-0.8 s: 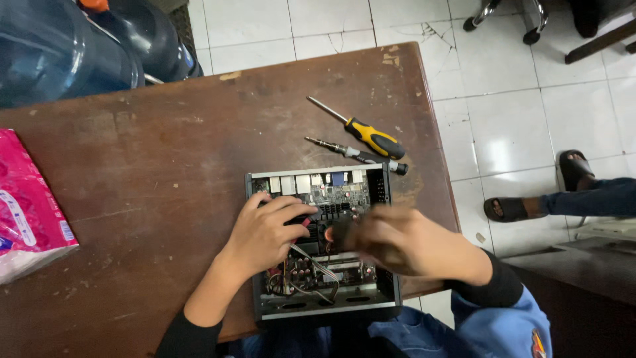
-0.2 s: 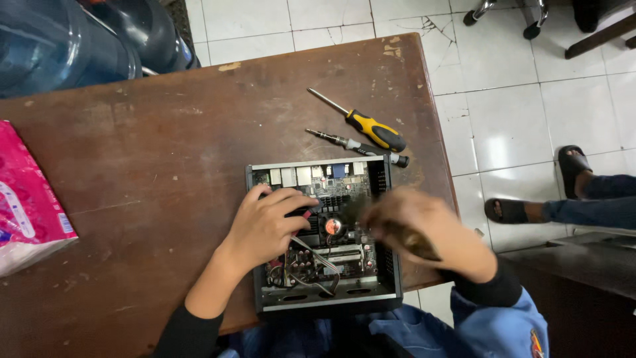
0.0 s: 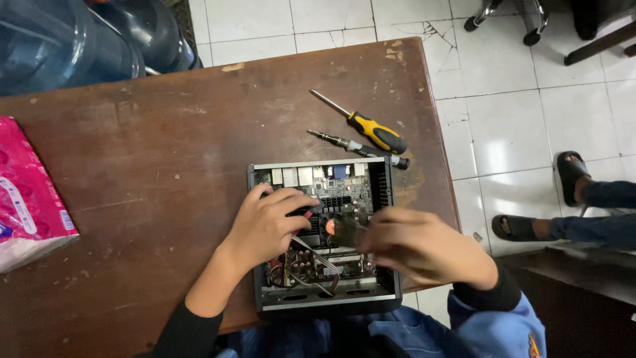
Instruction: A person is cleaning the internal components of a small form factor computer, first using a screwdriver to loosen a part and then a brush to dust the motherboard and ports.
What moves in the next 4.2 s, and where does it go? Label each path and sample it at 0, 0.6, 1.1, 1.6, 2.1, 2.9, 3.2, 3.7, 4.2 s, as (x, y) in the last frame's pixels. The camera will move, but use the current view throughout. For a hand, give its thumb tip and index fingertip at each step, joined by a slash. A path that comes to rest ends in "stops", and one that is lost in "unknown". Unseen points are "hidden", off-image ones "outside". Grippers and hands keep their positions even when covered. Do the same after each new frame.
wooden-handled paintbrush: (376, 242) (383, 231) (451, 201) (421, 207) (408, 208) stops
grey and black precision screwdriver: (360, 148) (360, 148) (360, 148) (360, 148) (360, 148) (362, 135) (367, 94) (428, 189) (408, 224)
left hand: (288, 217)/(304, 230) (289, 216)/(305, 229) (296, 220)/(305, 229) (320, 244)/(330, 219) (322, 255)/(329, 210) (316, 243)/(313, 201) stops
right hand: (373, 257)/(370, 255) (369, 240)/(363, 228) (454, 201)/(466, 192) (408, 194)/(428, 147) (395, 163)/(399, 146) (384, 146)/(379, 135) (385, 142)/(378, 132) (433, 203)/(416, 192) (390, 233)/(388, 222)

